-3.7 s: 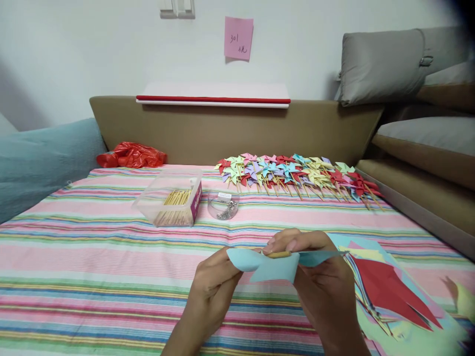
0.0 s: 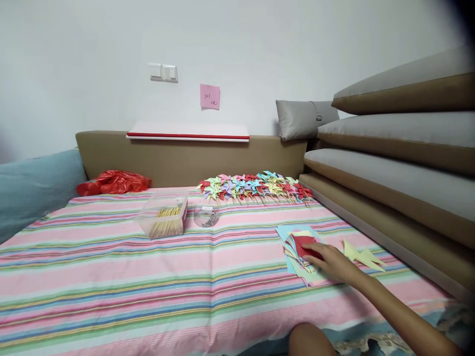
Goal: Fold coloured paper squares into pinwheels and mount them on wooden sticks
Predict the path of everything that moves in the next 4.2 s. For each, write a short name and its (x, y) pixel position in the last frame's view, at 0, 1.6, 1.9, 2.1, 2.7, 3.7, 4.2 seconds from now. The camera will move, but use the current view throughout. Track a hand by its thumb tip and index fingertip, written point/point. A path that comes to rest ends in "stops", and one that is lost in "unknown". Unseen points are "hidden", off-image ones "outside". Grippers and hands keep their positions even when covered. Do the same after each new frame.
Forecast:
red paper square for a pinwheel: (306, 245) (318, 227) (305, 201) (265, 206) (253, 219) (222, 224) (224, 222)
right hand: (305, 256)/(301, 251) (327, 226)/(324, 229) (315, 198)/(314, 203) (280, 197)/(280, 206) (263, 209)/(258, 213) (241, 230)/(235, 227) (234, 230)/(233, 234)

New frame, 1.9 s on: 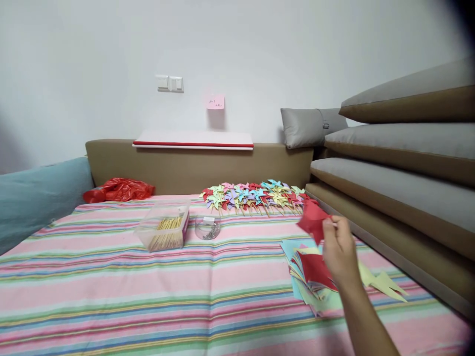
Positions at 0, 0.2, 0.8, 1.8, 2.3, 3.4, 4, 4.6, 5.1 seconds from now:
red paper square for a pinwheel: (314, 220) (270, 223) (256, 237) (224, 243) (226, 239) (232, 238) (233, 242) (239, 248) (241, 240)
right hand: (324, 218)/(323, 223) (286, 215)/(285, 224) (268, 226)/(262, 229) (244, 248)/(237, 244) (236, 248)/(235, 251) (238, 243)/(236, 246) (241, 241)/(238, 240) (239, 246)/(238, 249) (243, 238)/(240, 240)

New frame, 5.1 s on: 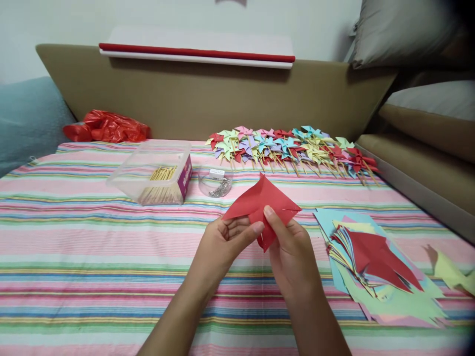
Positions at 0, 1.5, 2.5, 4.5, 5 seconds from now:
red paper square for a pinwheel: (263, 209) (243, 204) (246, 205) (252, 212) (255, 222)
left hand: (264, 223)/(265, 216) (245, 210)/(241, 220) (249, 212)/(246, 224) (251, 218)/(234, 235) (253, 224)/(231, 240)
right hand: (268, 206)/(260, 206) (255, 219)/(252, 221) (254, 217)/(256, 220) (263, 218)/(258, 216) (256, 225)/(252, 220)

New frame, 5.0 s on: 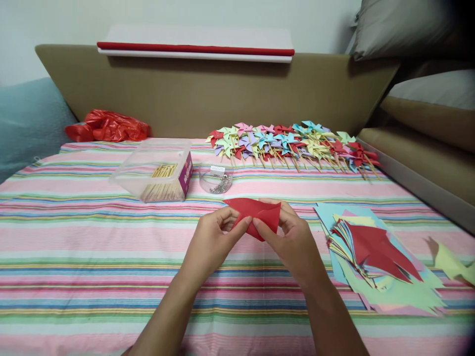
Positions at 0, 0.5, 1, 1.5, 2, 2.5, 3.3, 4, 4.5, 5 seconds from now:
red paper square for a pinwheel: (255, 216) (263, 206) (264, 205) (256, 204) (232, 199) (240, 200) (248, 201) (246, 202) (251, 212) (255, 226)
left hand: (253, 218)/(231, 233) (234, 200)/(242, 192) (248, 210)/(240, 188) (252, 207)/(252, 213) (228, 199)/(229, 201) (238, 202)/(239, 207) (247, 206)/(248, 217) (247, 207)/(245, 215) (249, 211)/(241, 228) (254, 224)/(242, 245)
right hand: (255, 219)/(252, 214) (261, 208)/(256, 209) (262, 207)/(256, 208) (253, 208)/(249, 208) (248, 222)/(241, 215) (248, 214)/(248, 217) (254, 210)/(255, 214) (254, 209)/(253, 215) (270, 203)/(265, 202) (255, 225)/(250, 225)

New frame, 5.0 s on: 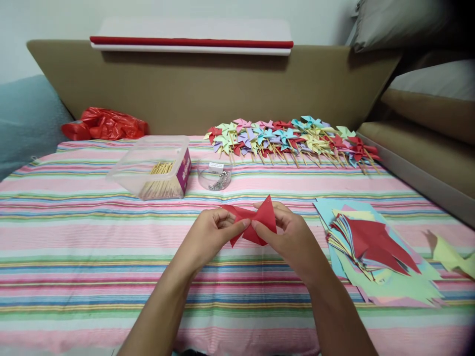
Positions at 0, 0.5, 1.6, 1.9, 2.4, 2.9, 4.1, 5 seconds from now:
red paper square for a pinwheel: (253, 222) (260, 204) (262, 199) (265, 199) (252, 201) (225, 198) (245, 200) (238, 199)
left hand: (252, 219)/(240, 241) (252, 218)/(252, 206) (257, 207)/(263, 214) (268, 210)/(274, 207) (250, 202)/(252, 209) (225, 195)/(224, 200) (246, 202)/(245, 215) (241, 199)/(238, 212)
right hand: (253, 221)/(249, 221) (263, 203)/(255, 205) (264, 200)/(259, 204) (266, 199)/(262, 201) (254, 203)/(250, 200) (244, 220)/(239, 203) (253, 208)/(255, 211) (253, 206)/(254, 211)

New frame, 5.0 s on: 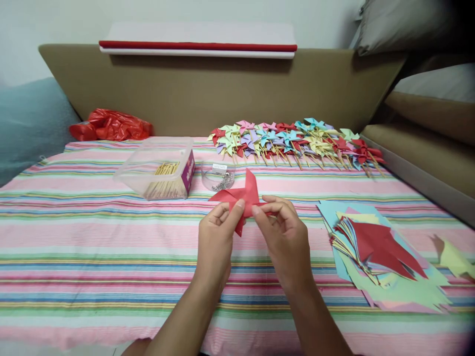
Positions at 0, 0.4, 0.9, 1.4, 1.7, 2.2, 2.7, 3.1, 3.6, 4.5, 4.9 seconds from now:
red paper square for a pinwheel: (243, 200) (168, 184) (163, 188) (164, 190) (162, 189) (161, 188) (162, 188) (161, 189) (164, 187) (201, 185) (204, 185)
small metal pin: hidden hidden hidden hidden hidden hidden hidden hidden (222, 164) (275, 220) hidden
left hand: (245, 200)/(242, 213) (168, 185)/(166, 183) (160, 190)/(163, 187) (157, 190)/(167, 189) (154, 189)/(165, 189) (154, 189)/(164, 190) (154, 188)/(165, 190) (153, 188)/(167, 190) (158, 187)/(166, 189) (202, 185)/(202, 189) (206, 186)/(204, 191)
right hand: (258, 207)/(258, 212) (273, 202)/(268, 206) (210, 178)/(211, 179) (212, 186)/(216, 185) (212, 189)/(217, 187) (213, 190)/(218, 187) (214, 190)/(219, 187) (214, 188)/(218, 184) (224, 164)/(227, 169) (282, 243)/(266, 223) (278, 235)/(269, 220)

